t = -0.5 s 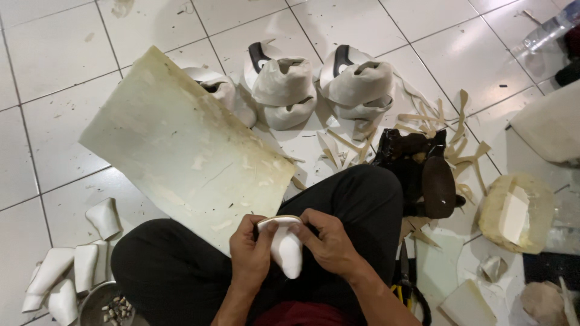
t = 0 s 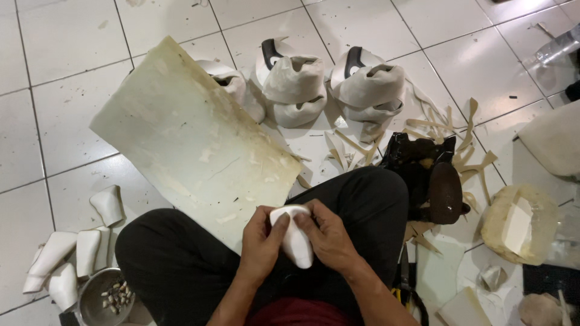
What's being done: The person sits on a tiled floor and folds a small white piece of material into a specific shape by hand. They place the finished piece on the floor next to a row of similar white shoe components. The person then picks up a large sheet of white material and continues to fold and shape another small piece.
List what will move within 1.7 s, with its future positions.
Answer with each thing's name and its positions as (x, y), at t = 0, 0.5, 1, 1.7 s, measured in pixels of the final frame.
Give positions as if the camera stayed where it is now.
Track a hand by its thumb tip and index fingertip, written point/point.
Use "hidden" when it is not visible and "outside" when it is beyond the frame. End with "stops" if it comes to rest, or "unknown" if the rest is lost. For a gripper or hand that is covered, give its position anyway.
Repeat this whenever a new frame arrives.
small white shoe piece: (295, 235) (298, 230) (294, 221) (288, 213)
right hand: (299, 215)/(301, 223) (299, 209)/(305, 213) (295, 206)/(303, 202) (295, 220)/(293, 214)

